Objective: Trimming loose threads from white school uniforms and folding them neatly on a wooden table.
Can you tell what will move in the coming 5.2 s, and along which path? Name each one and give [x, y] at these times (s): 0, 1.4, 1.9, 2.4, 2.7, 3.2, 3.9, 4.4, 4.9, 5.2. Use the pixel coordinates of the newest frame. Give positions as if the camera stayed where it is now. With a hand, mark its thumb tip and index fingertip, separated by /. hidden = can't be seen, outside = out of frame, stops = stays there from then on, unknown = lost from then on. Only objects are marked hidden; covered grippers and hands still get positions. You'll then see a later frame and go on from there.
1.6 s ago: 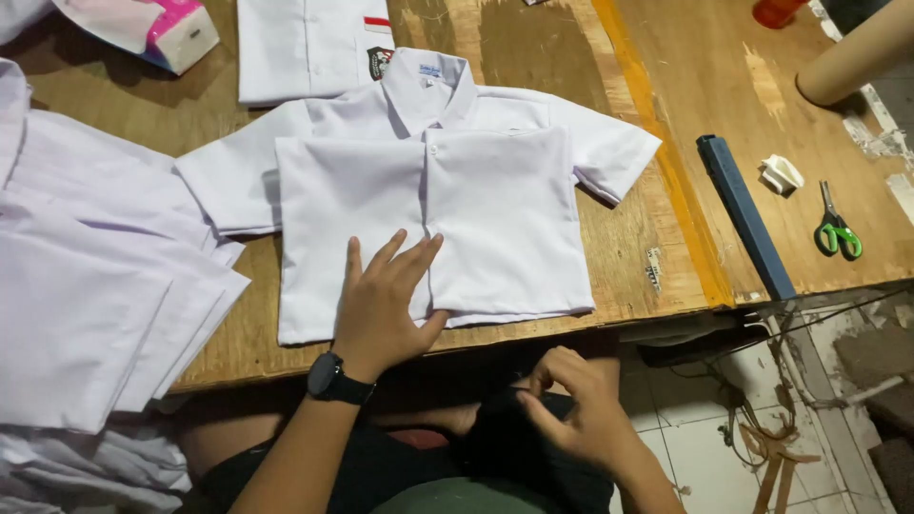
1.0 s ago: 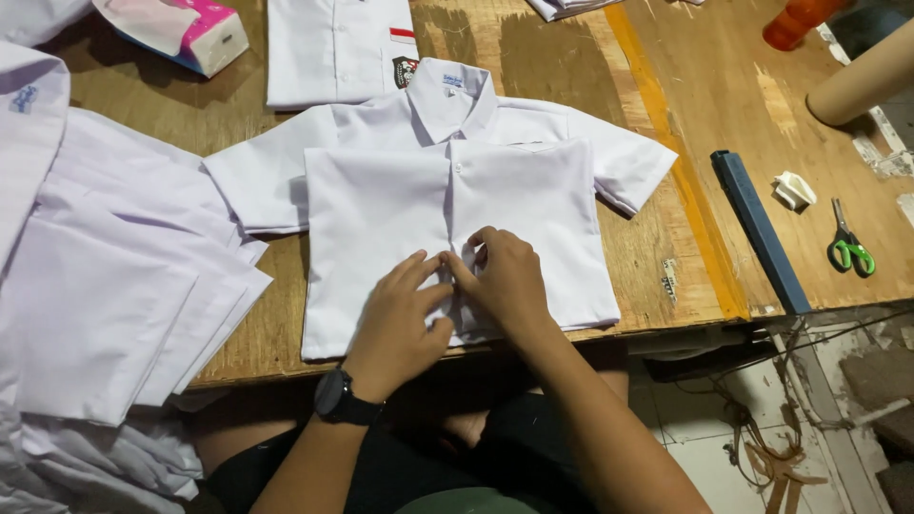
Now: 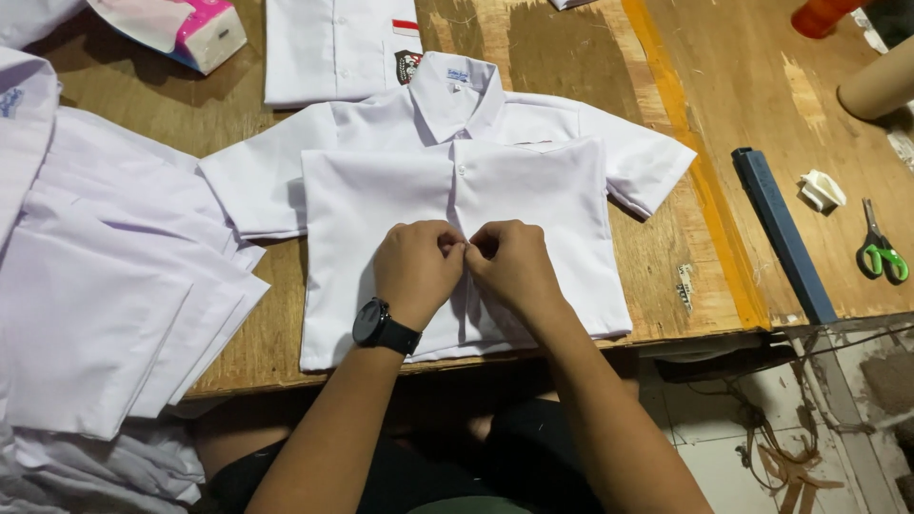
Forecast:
left hand: [456, 247]/[459, 246] [456, 248]/[460, 242] [451, 248]/[457, 239] [451, 242]/[453, 234] [444, 241]/[421, 227] [466, 265]/[453, 235] [457, 262]/[446, 237] [461, 254]/[459, 234] [467, 254]/[470, 249] [463, 253]/[470, 246]

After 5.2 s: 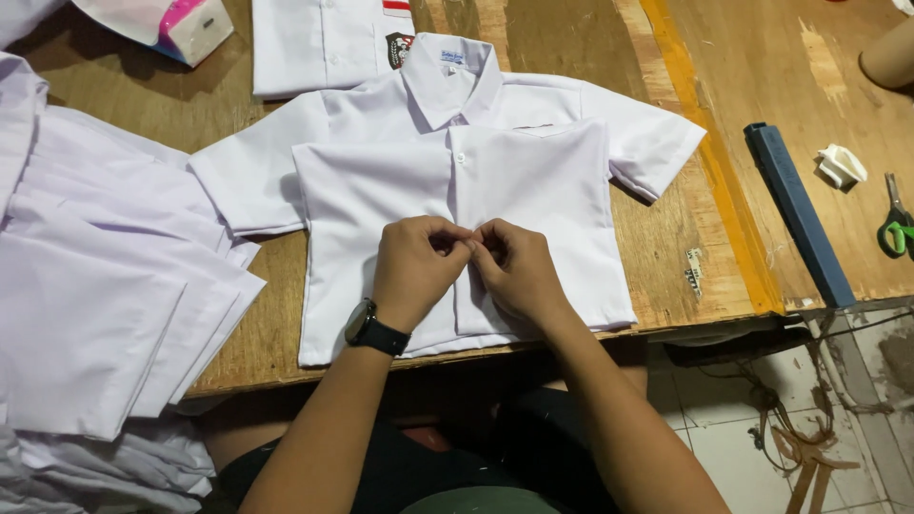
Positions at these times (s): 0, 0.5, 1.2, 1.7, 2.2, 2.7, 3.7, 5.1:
white short-sleeved uniform shirt: [458, 211] [460, 213] [460, 211] [460, 210] [459, 212] [460, 230] [455, 222] [457, 188]
left hand: [460, 244]/[468, 237] [457, 243]/[465, 237] [454, 241]/[434, 227] [460, 242]/[440, 223] [473, 326]/[460, 272] [433, 365]/[438, 354] [424, 145]/[378, 80] [464, 176]/[434, 134]
right hand: [470, 243]/[473, 249] [471, 245]/[472, 246] [470, 242]/[471, 245] [472, 240]/[473, 248] [482, 303]/[480, 274] [517, 360]/[504, 347] [500, 131]/[508, 80] [585, 141]/[592, 122]

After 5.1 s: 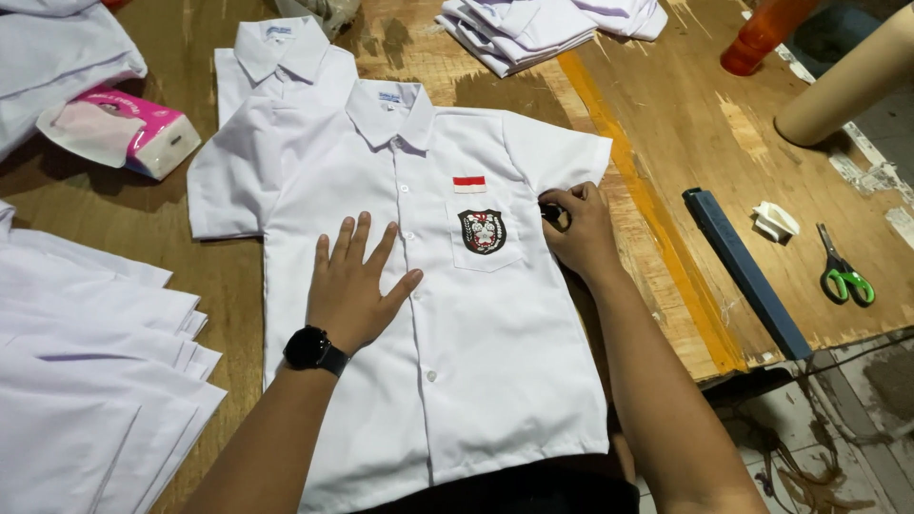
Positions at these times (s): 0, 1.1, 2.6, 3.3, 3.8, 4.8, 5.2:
white short-sleeved uniform shirt: [417, 278] [419, 282] [364, 303] [374, 293] [382, 294] [473, 307] [455, 311]
black and pink thread snips: [553, 214] [619, 244] [619, 244] [619, 244] [619, 244] hidden hidden
left hand: [422, 269]/[393, 229] [422, 268]/[392, 230] [351, 214]/[350, 213] [444, 223]/[439, 184] [406, 205]/[442, 186] [340, 229]/[300, 225] [364, 336]/[353, 247]
right hand: [539, 219]/[542, 201] [540, 311]/[564, 307] [402, 495]/[382, 418] [487, 460]/[489, 459] [501, 455]/[490, 452] [644, 223]/[657, 209] [437, 279]/[427, 260]

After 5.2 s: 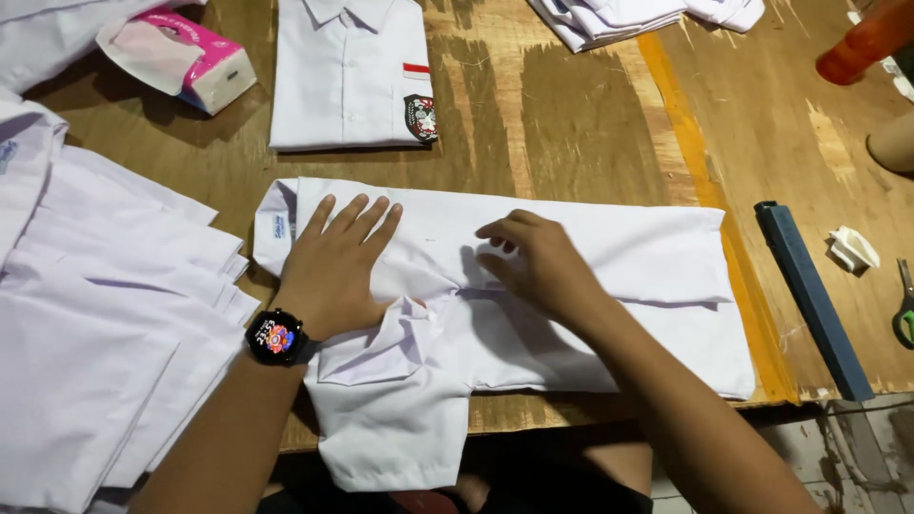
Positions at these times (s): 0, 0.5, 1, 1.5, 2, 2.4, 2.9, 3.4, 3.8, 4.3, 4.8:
left hand: [403, 304]/[404, 211] [408, 321]/[367, 197] [405, 332]/[372, 197] [395, 333]/[377, 199] [402, 335]/[379, 204] [403, 334]/[380, 204] [402, 334]/[381, 203] [405, 334]/[383, 205] [403, 334]/[382, 206] [405, 334]/[382, 206] [401, 321]/[372, 195]
right hand: [487, 257]/[479, 235] [428, 243]/[425, 239] [447, 232]/[456, 244] [525, 442]/[445, 394] [460, 248]/[460, 241] [470, 381]/[473, 376] [431, 310]/[429, 304] [474, 450]/[467, 410] [423, 327]/[425, 317] [453, 303]/[449, 331] [394, 273]/[394, 260]

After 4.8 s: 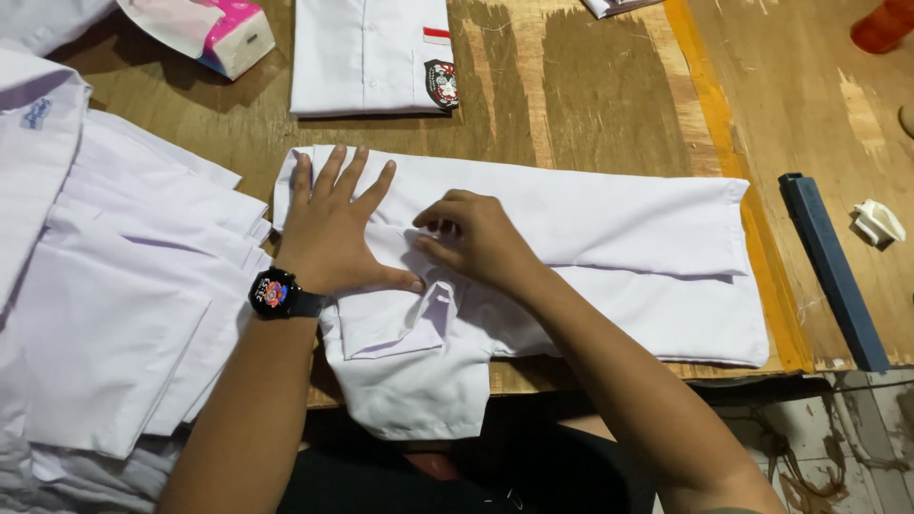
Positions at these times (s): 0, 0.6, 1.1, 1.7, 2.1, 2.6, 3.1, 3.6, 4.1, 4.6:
left hand: [421, 289]/[393, 164] [421, 290]/[392, 166] [434, 241]/[390, 169] [429, 245]/[386, 173] [429, 244]/[387, 174] [428, 246]/[388, 173] [429, 243]/[388, 173] [430, 245]/[389, 173] [421, 241]/[385, 170] [350, 176]/[308, 156]
right hand: [415, 242]/[415, 228] [430, 195]/[425, 214] [441, 237]/[439, 216] [426, 157]/[427, 155] [416, 175]/[418, 172] [420, 150]/[425, 146] [437, 132]/[437, 139] [503, 261]/[497, 287] [527, 458]/[506, 402] [662, 267]/[664, 236]

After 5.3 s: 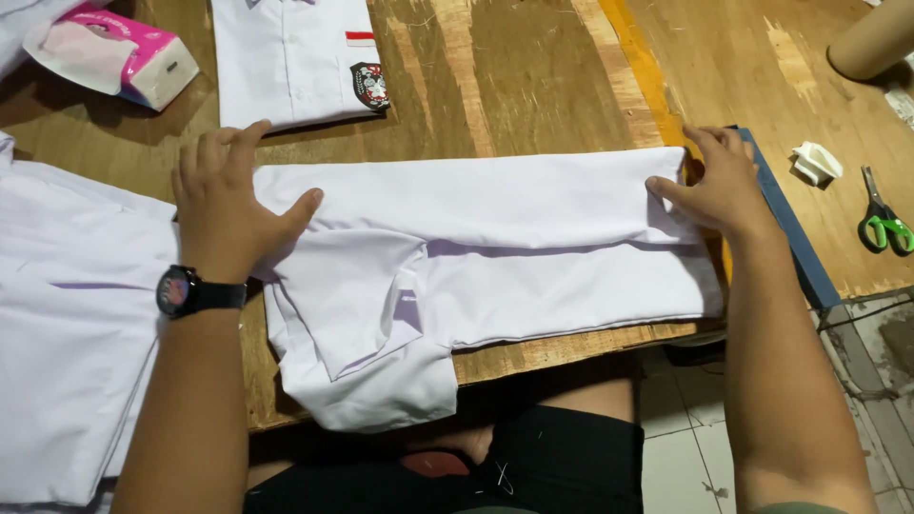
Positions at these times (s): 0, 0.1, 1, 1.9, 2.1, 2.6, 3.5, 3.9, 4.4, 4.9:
white short-sleeved uniform shirt: [468, 250] [468, 249] [468, 265] [415, 141] [459, 242] [440, 203] [442, 201] [444, 203] [440, 206] [419, 208]
left hand: [313, 193]/[265, 126] [316, 205]/[255, 143] [305, 275]/[290, 221] [99, 157]/[132, 109] [200, 257]/[203, 209] [235, 224]/[189, 181] [254, 290]/[234, 286] [260, 286]/[241, 280] [257, 287]/[249, 296] [257, 274]/[254, 237]
right hand: [651, 185]/[683, 127] [646, 181]/[667, 155] [663, 258]/[644, 222] [736, 173]/[730, 188] [663, 247]/[657, 244] [661, 183]/[660, 175] [667, 254]/[664, 200] [666, 228]/[664, 209] [663, 237]/[654, 221] [650, 236]/[648, 202]

